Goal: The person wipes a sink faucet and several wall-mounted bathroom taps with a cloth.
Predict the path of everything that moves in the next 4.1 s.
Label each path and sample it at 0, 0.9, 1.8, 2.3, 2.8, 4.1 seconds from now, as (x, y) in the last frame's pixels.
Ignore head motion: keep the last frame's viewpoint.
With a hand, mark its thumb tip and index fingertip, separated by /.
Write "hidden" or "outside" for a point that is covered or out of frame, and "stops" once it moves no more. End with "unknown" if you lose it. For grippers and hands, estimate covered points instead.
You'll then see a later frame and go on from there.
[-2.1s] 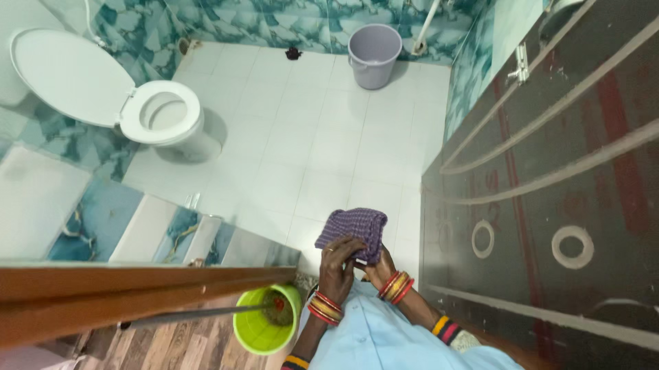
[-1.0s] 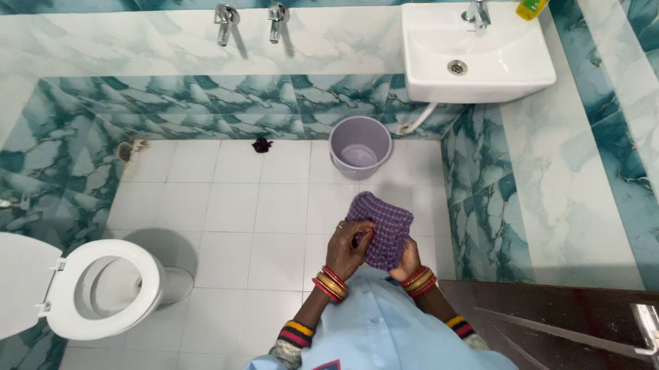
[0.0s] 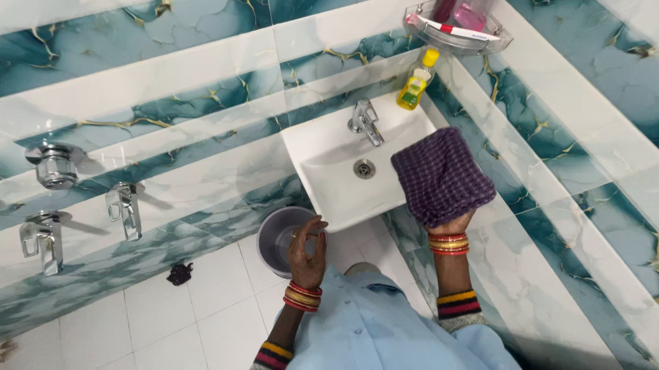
purple checkered cloth: (443, 177) (371, 110) (369, 133) (385, 143) (376, 157) (394, 141)
left hand: (322, 233)/(318, 216) (322, 166)/(319, 151) (310, 169)/(319, 155) (309, 177)/(315, 157) (312, 181)/(315, 159) (307, 176)/(314, 156)
right hand: (482, 182)/(450, 153) (375, 121)/(375, 101) (370, 142)/(362, 117) (386, 142)/(388, 127) (378, 158)/(375, 144) (397, 133)/(400, 118)

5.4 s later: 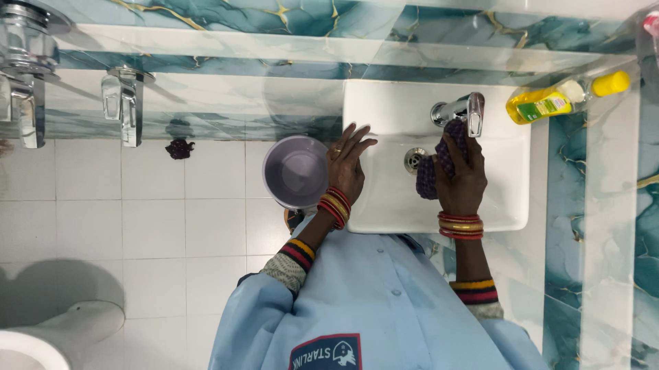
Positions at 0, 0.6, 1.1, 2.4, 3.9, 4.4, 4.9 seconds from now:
purple checkered cloth: (441, 159) (462, 108) (452, 186) (464, 109) (441, 144) (467, 110) (433, 157)
left hand: (355, 158)/(374, 144) (355, 158)/(376, 144) (356, 161)/(375, 146) (454, 139)/(453, 112) (453, 130)/(440, 136) (506, 118)/(501, 107) (457, 190)/(454, 185)
right hand: (435, 158)/(448, 133) (447, 111)/(472, 81) (454, 190)/(466, 167) (523, 187)/(501, 175) (494, 193)/(486, 190) (503, 196)/(497, 191) (501, 201)/(500, 198)

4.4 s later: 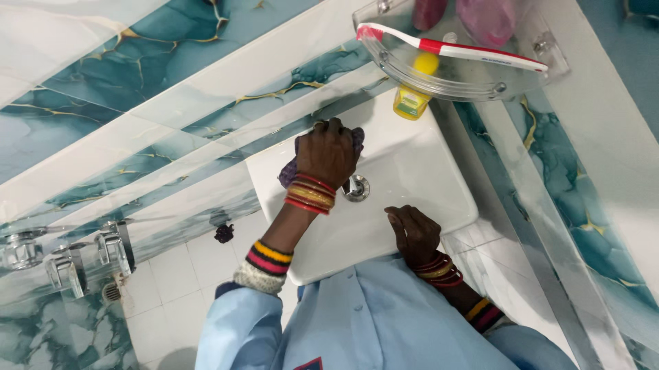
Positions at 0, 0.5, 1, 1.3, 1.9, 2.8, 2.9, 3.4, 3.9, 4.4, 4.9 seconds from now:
purple checkered cloth: (314, 154) (340, 192) (338, 142) (347, 157) (348, 178) (279, 262) (245, 281) (117, 357) outside (14, 248) (21, 235)
left hand: (356, 142)/(348, 134) (382, 210)/(377, 206) (369, 149)/(355, 129) (376, 173)/(363, 160) (363, 182)/(347, 158) (244, 263)/(257, 248) (205, 293)/(210, 272) (108, 363)/(116, 361) outside (30, 253)/outside (36, 243)/(2, 241)
right hand: (393, 212)/(389, 208) (402, 214)/(403, 210) (404, 209)/(402, 206) (403, 208)/(401, 206) (394, 208)/(392, 208) (299, 236)/(292, 221) (262, 249)/(251, 246) (103, 332)/(106, 329) (19, 290)/(22, 266) (42, 249)/(49, 224) (33, 254)/(40, 231)

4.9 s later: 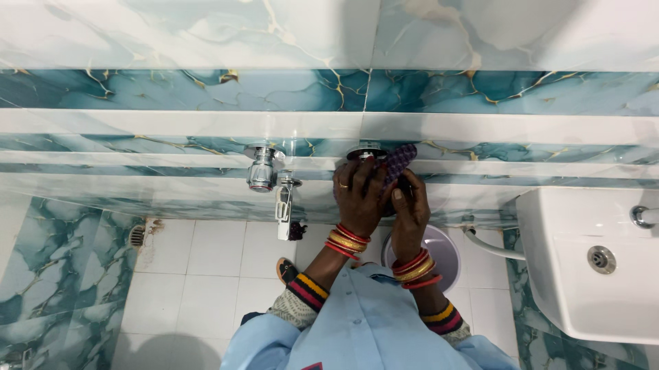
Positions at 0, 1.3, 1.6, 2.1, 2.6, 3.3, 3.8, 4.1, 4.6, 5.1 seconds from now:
purple checkered cloth: (393, 166) (381, 171) (387, 211) (378, 184) (379, 222) (396, 248) (362, 177) (366, 186) (358, 198) (351, 221)
left hand: (396, 181)/(383, 164) (392, 188)/(382, 168) (381, 220)/(390, 208) (385, 204)/(379, 179) (389, 228)/(371, 198) (366, 225)/(355, 209) (331, 227)/(330, 215) (334, 233)/(333, 222) (303, 222)/(307, 208) (248, 223)/(256, 213)
right hand: (397, 191)/(404, 171) (394, 193)/(394, 183) (398, 225)/(397, 211) (389, 204)/(385, 189) (388, 228)/(391, 205) (394, 235)/(408, 205) (351, 187)/(377, 168) (380, 191)/(384, 175) (375, 190)/(378, 168) (358, 208)/(373, 203)

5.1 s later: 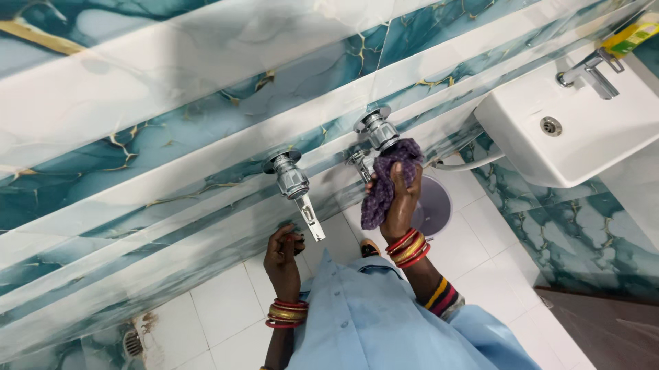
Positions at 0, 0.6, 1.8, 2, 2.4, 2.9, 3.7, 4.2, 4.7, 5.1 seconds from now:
purple checkered cloth: (389, 181) (377, 139) (379, 193) (380, 201) (369, 186) (408, 192) (389, 224) (371, 182) (382, 234) (367, 192)
left hand: (289, 238)/(290, 227) (267, 243)/(269, 233) (295, 217)/(298, 209) (298, 215)/(302, 208) (299, 214)/(301, 208) (281, 221)/(283, 213) (288, 215)/(289, 208) (254, 248)/(255, 239) (246, 257)/(250, 249) (263, 255)/(266, 246)
right hand: (394, 165)/(397, 158) (382, 147)/(400, 128) (392, 209)/(383, 191) (389, 211)/(392, 196) (373, 204)/(375, 185) (419, 181)/(408, 175) (394, 234)/(391, 218) (359, 199)/(359, 191) (386, 233)/(388, 221) (370, 202)/(373, 183)

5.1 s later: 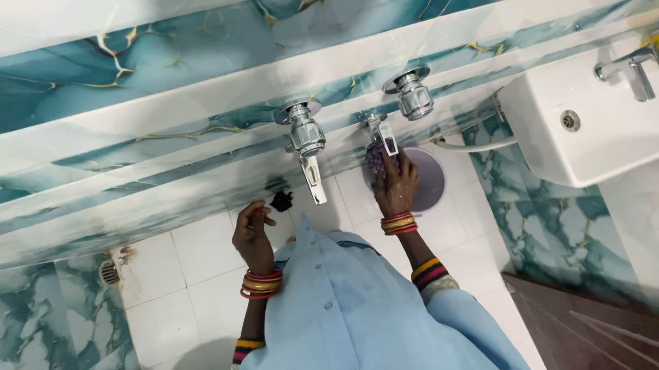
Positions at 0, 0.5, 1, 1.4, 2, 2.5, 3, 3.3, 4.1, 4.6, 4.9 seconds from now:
purple checkered cloth: (376, 159) (390, 171) (401, 143) (382, 152) (387, 164) (394, 188) (305, 172) (315, 203) (318, 186) (329, 199) (327, 194)
left hand: (259, 210)/(263, 202) (301, 240)/(304, 231) (318, 231)/(321, 223) (304, 243)/(307, 234) (320, 237)/(324, 228) (321, 236)/(323, 227) (309, 241)/(312, 232) (297, 250)/(298, 241) (306, 243)/(309, 234) stops
right hand: (377, 170)/(384, 150) (392, 185)/(395, 167) (397, 160)/(408, 133) (386, 172)/(386, 145) (383, 170)/(392, 145) (388, 188)/(400, 166) (304, 190)/(303, 155) (317, 212)/(311, 193) (324, 204)/(315, 180) (325, 207)/(318, 183) (323, 202)/(318, 188)

